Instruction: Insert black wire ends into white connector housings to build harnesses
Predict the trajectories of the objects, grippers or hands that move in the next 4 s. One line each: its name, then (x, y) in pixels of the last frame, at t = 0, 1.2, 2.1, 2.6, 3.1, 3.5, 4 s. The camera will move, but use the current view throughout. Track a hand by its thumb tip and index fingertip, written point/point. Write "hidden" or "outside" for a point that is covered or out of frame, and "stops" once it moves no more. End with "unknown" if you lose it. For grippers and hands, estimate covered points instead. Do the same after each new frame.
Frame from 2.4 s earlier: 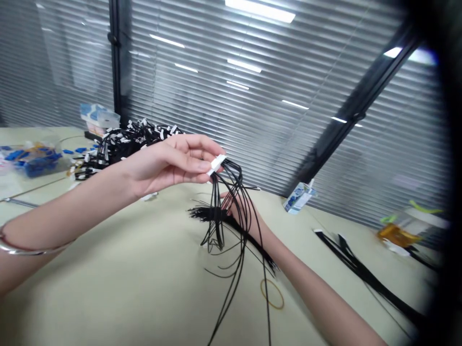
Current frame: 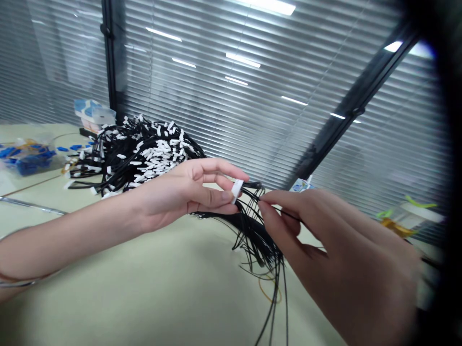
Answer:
white connector with black wires: (237, 190) (229, 166) (230, 175) (237, 189) stops
single black wire: hidden hidden (273, 176) (282, 197) (282, 196) (279, 198) (277, 200)
left hand: (237, 198)/(244, 180) (223, 171)/(238, 154) (224, 182)/(239, 163) (231, 198)/(244, 178) stops
right hand: (273, 206)/(270, 213) (213, 216)/(215, 215) (284, 183)/(276, 178) (295, 205)/(287, 208) (290, 199)/(290, 206) (289, 201)/(288, 207) (284, 202)/(283, 212)

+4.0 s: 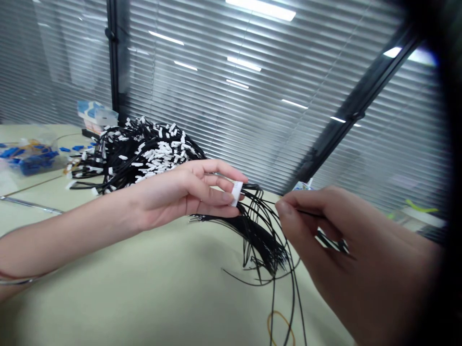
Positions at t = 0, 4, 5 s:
white connector with black wires: (237, 192) (237, 188) (243, 203)
single black wire: hidden (288, 207) (261, 212)
left hand: (235, 201)/(243, 182) (235, 197)/(243, 176) (240, 213)/(251, 193)
right hand: (284, 206)/(284, 216) (293, 217)/(289, 216) (271, 219)/(271, 229)

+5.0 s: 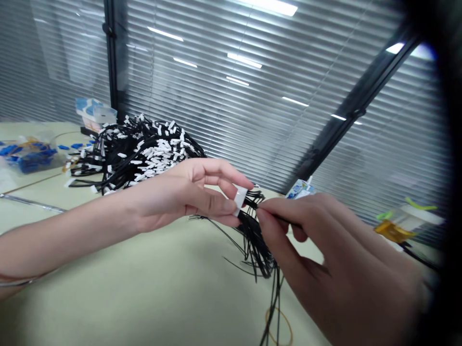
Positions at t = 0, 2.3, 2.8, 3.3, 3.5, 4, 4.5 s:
white connector with black wires: (240, 198) (225, 179) (230, 183) (234, 191) stops
single black wire: hidden hidden hidden hidden (267, 166) (268, 209) (269, 203)
left hand: (237, 208)/(249, 188) (216, 184)/(241, 168) (224, 189)/(243, 171) (228, 200)/(241, 178) stops

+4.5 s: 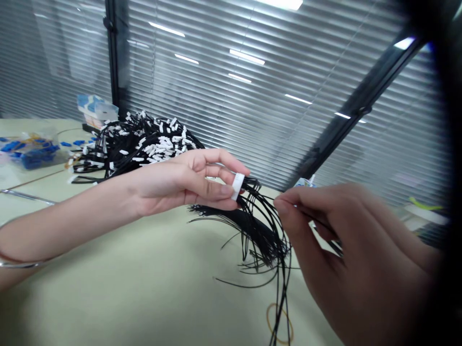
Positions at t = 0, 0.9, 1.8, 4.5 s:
single black wire: (274, 200) (271, 200) (264, 200) hidden
right hand: (283, 206)/(288, 216) (279, 203)/(282, 214) (276, 203)/(274, 214) (234, 184)/(230, 189)

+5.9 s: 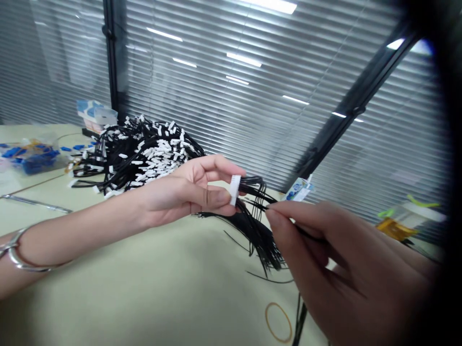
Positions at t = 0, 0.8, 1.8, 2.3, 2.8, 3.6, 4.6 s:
white connector with black wires: (235, 189) (236, 193) (236, 191) (236, 193) (232, 197) (231, 198) (234, 192)
single black wire: (292, 223) (291, 225) (292, 224) (292, 227) (275, 220) (251, 210) (255, 217)
left hand: (229, 198)/(240, 175) (231, 204)/(244, 178) (229, 200)/(242, 176) (230, 203)/(243, 177) (227, 207)/(242, 182) (228, 209)/(240, 184) (230, 203)/(241, 178)
right hand: (279, 220)/(278, 230) (280, 219)/(279, 233) (283, 218)/(277, 231) (282, 217)/(271, 222) unknown

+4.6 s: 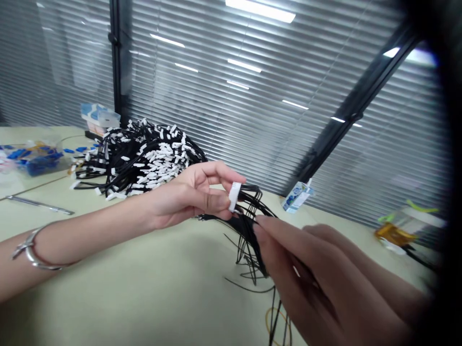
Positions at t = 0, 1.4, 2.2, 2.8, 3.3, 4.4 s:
white connector with black wires: (235, 196) (234, 202) (235, 195) (187, 124) (190, 130) (198, 141)
single black wire: (254, 220) (250, 218) (245, 205) hidden hidden hidden
left hand: (231, 207)/(241, 183) (230, 209)/(241, 189) (231, 203)/(242, 182) (179, 129)/(197, 116) (186, 133)/(197, 122) (195, 143)/(206, 133)
right hand: (275, 234)/(264, 228) (262, 233)/(260, 227) (259, 214)/(248, 211) (246, 206)/(242, 212) (229, 241)/(234, 236) (226, 237)/(232, 233)

